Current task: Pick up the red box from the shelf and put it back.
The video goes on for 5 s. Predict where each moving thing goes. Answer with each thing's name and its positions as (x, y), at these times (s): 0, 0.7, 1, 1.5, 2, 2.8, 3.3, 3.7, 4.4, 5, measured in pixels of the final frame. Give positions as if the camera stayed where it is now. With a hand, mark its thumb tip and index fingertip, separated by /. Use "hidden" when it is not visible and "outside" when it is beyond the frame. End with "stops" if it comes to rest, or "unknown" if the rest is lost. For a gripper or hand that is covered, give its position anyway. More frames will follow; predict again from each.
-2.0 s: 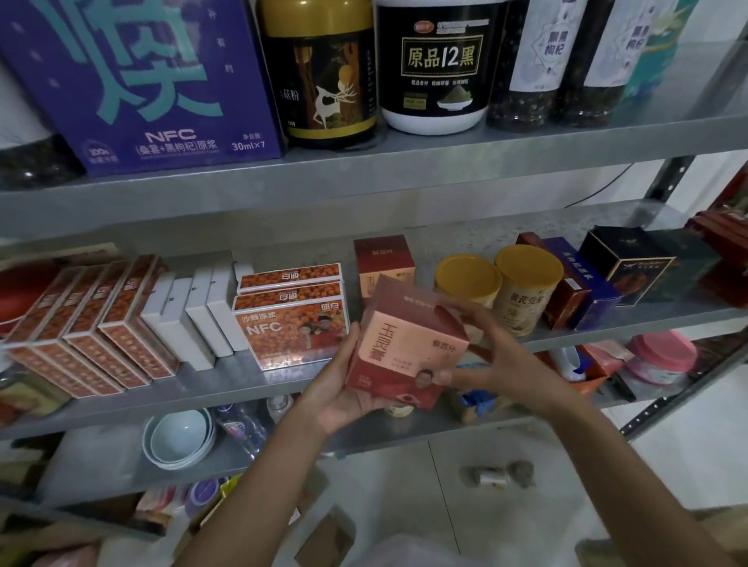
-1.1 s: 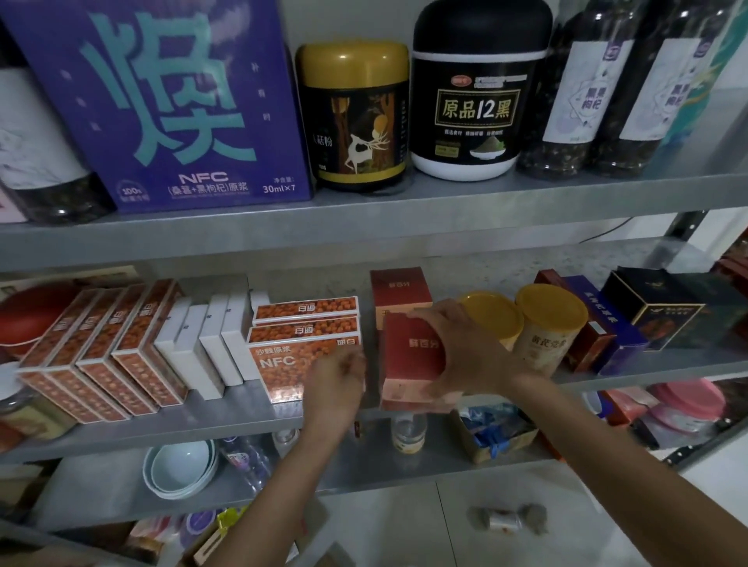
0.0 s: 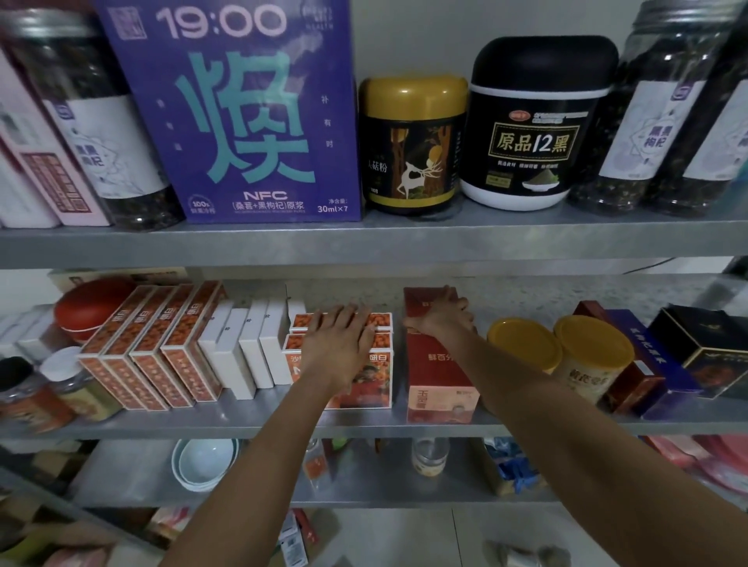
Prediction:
red and peach cube box: (428, 307) (438, 290) (442, 303) (462, 329) (520, 378) (540, 392) (525, 416) (547, 424) (553, 458) (543, 461)
left hand: (367, 324)/(363, 303) (365, 319)/(366, 301) (366, 320)/(365, 301) (457, 370)/(429, 298) (522, 415)/(467, 321) (510, 406)/(502, 369) (488, 419)/(490, 397) (506, 408)/(503, 379) (529, 508)/(565, 385) (504, 516)/(523, 376)
right hand: (401, 321)/(451, 289) (408, 266)/(461, 246) (417, 294)/(447, 278) (445, 329)/(480, 273) (568, 361)/(561, 311) (571, 428)/(569, 359) (553, 514)/(615, 369) (548, 502)/(592, 383) (527, 523)/(564, 393) (544, 527)/(599, 400)

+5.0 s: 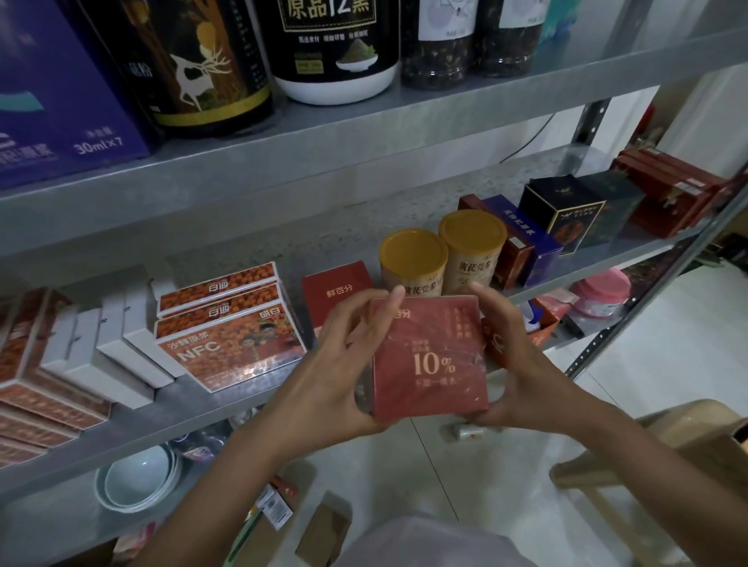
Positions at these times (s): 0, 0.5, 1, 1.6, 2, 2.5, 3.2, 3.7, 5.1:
red and peach cube box: (428, 355) (426, 356) (438, 365) (439, 363) (430, 353) (442, 345) (430, 330) (418, 340) (426, 311)
left hand: (412, 415)/(395, 282) (416, 407)/(403, 282) (421, 407)/(411, 300) (434, 409)/(431, 305) (418, 390)/(412, 293) (429, 386)/(390, 271) (438, 377)/(396, 273) (403, 379)/(382, 266) (405, 402)/(379, 274)
right hand: (448, 409)/(470, 282) (419, 408)/(420, 306) (457, 410)/(473, 289) (439, 410)/(450, 299) (448, 401)/(479, 276) (452, 385)/(478, 271) (437, 374)/(481, 251) (439, 382)/(457, 267) (434, 362)/(434, 281)

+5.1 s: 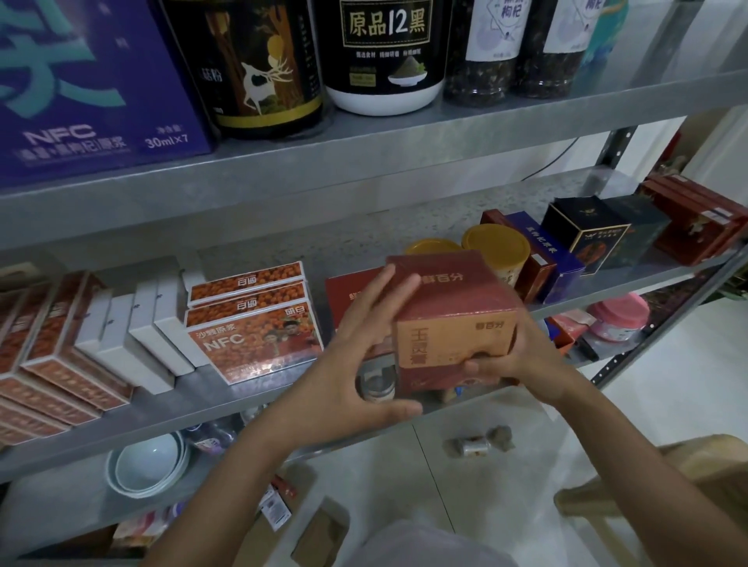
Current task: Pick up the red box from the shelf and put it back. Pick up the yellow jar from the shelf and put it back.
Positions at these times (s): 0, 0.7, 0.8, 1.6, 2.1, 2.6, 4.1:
red and peach cube box: (452, 318) (400, 306) (395, 304) (343, 221) (336, 235) (338, 248) (350, 249)
beige can with yellow lid: (432, 249) (432, 249) (432, 249) (432, 249) (432, 249) (432, 249) (428, 305)
left hand: (429, 404)/(412, 278) (406, 368)/(374, 247) (411, 364)/(379, 243) (279, 288)/(264, 262) (278, 284)/(265, 260) (277, 284)/(265, 262) (391, 333)/(382, 281)
right hand: (458, 368)/(458, 290) (439, 370)/(431, 241) (427, 363)/(412, 240) (358, 259)/(372, 168) (349, 257)/(350, 195) (361, 266)/(345, 220) (409, 298)/(412, 251)

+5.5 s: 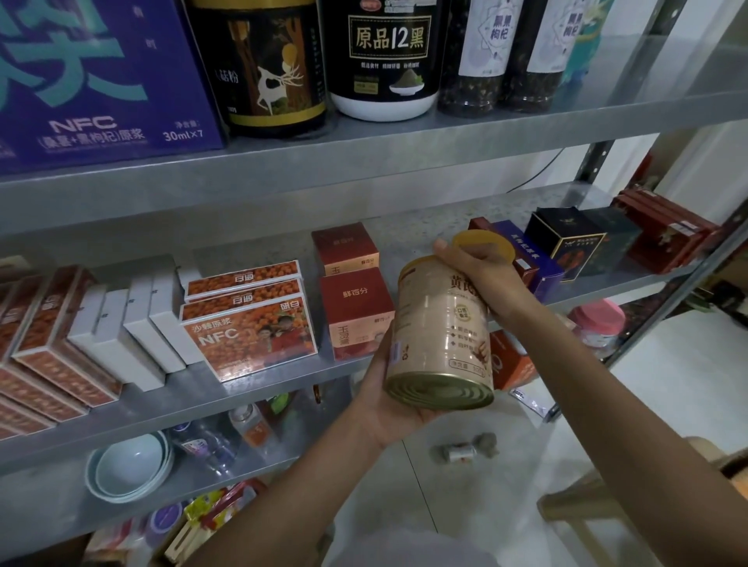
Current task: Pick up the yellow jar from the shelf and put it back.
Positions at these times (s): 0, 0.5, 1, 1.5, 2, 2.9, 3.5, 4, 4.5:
beige can with yellow lid: (441, 332) (437, 327) (433, 329) (443, 332) (448, 337) (440, 332) (436, 335) (442, 328) (505, 300)
left hand: (409, 322)/(460, 345) (415, 321)/(457, 343) (388, 300)/(430, 316) unknown
right hand: (430, 241)/(435, 272) (462, 257)/(457, 282) (442, 258)/(445, 272) (468, 258)/(454, 268) (464, 262)/(466, 281) (454, 266)/(451, 276) (463, 271)/(428, 284) (453, 264)/(446, 275) (542, 235)/(503, 238)

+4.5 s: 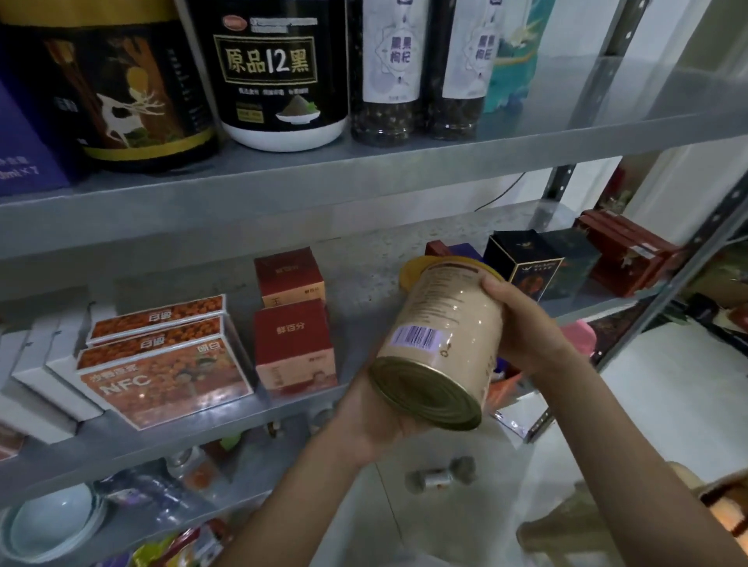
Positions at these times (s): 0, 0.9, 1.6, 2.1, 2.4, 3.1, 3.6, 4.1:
beige can with yellow lid: (439, 343) (418, 312) (370, 318) stops
beige can with yellow lid: (415, 272) (415, 272) (415, 272) (431, 298) (492, 297) (533, 305) (546, 296) (528, 303)
left hand: (408, 341)/(442, 350) (443, 346)/(394, 277) (346, 355)/(303, 312) (388, 342)/(363, 296) (437, 293)/(427, 266) (505, 306)/(524, 317) (454, 295)/(494, 294) (484, 313)/(514, 327)
right hand: (470, 274)/(436, 273) (405, 304)/(388, 247) (385, 319)/(381, 244) (417, 314)/(410, 255) (482, 311)/(451, 246) (504, 251)/(485, 263) (525, 239)/(514, 260) (518, 239)/(486, 267)

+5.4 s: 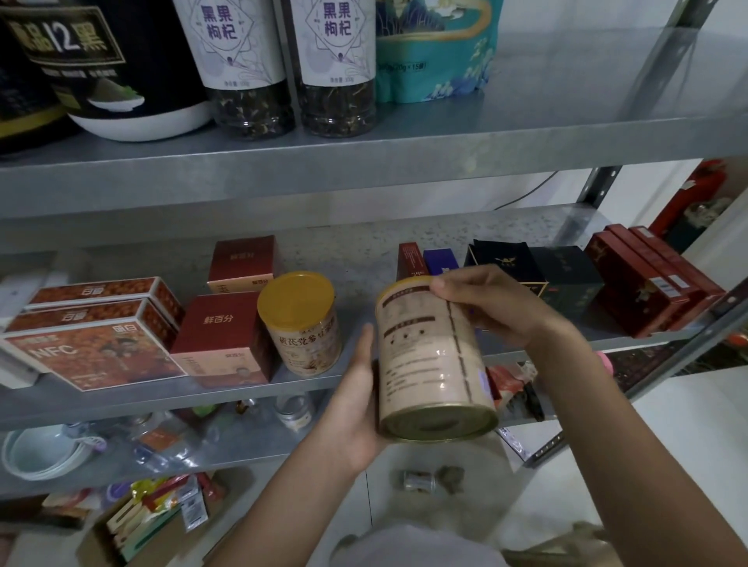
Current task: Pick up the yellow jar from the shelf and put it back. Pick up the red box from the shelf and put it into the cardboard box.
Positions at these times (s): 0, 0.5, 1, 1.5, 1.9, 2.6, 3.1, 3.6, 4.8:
beige can with yellow lid: (431, 358) (416, 355) (406, 346) (395, 347) (377, 308) (371, 306) stops
flat red box with deer picture: (410, 261) (410, 261) (410, 261) (410, 261) (410, 261) (414, 286) (424, 301) (510, 318) (562, 361)
left hand: (377, 324)/(429, 347) (370, 325)/(407, 335) (438, 370)/(395, 299) (396, 339)/(391, 303) (320, 301)/(310, 277) (316, 300)/(306, 279) (384, 325)/(378, 282) (436, 336)/(422, 270) (500, 380)/(498, 338)
right hand: (427, 283)/(416, 293) (455, 288)/(413, 306) (384, 307)/(402, 277) (416, 302)/(392, 272) (372, 314)/(380, 255) (388, 303)/(409, 263) (437, 307)/(449, 288) (591, 314)/(589, 305) (721, 336)/(647, 320)

